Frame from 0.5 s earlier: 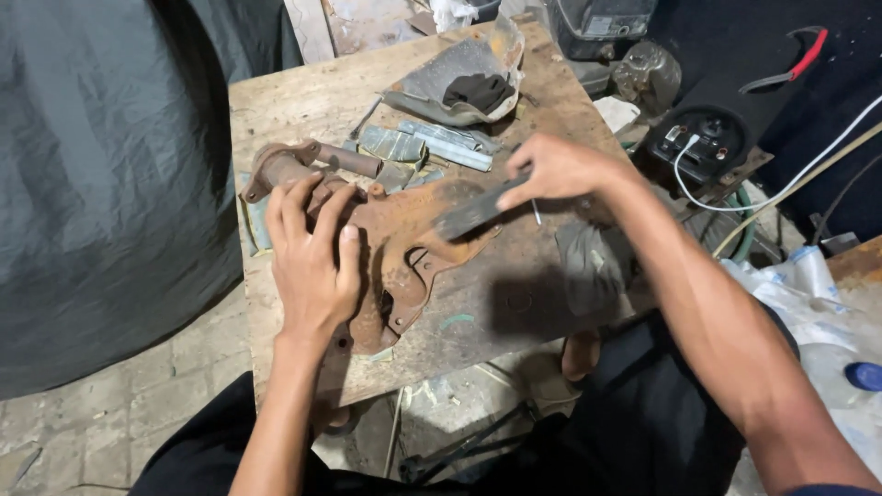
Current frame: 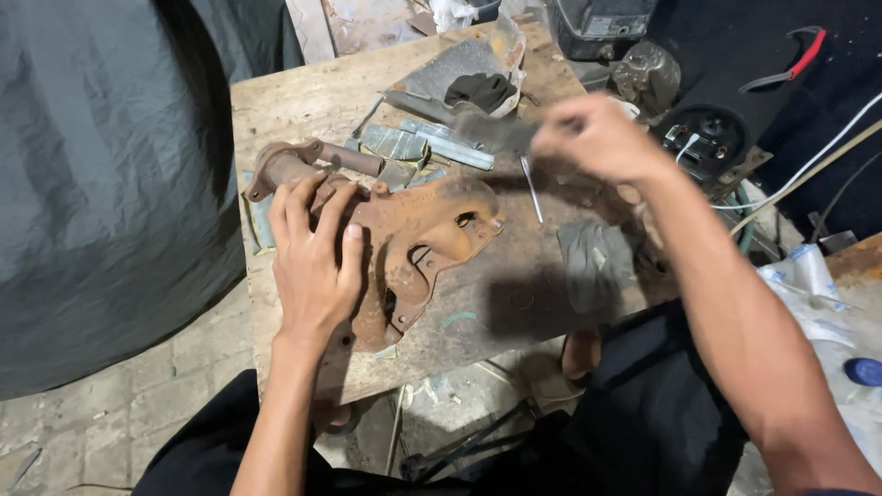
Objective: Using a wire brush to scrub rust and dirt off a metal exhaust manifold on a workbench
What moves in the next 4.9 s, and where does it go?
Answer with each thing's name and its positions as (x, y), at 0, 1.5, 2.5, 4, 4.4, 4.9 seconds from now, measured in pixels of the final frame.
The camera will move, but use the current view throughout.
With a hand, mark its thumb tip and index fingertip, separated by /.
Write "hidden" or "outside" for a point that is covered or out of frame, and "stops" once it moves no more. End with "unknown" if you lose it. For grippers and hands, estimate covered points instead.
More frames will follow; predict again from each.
black-handled wire brush: (502, 134) (535, 229) (507, 220) (508, 197) (490, 205) (485, 221)
left hand: (352, 227)/(351, 186) (336, 192)/(328, 164) (333, 191)/(327, 170) (336, 193)/(331, 171) stops
right hand: (526, 139)/(540, 147) (565, 237)/(554, 209) (538, 225)/(531, 208) (520, 110)/(505, 128) (494, 115)/(485, 154) (471, 140)/(468, 174)

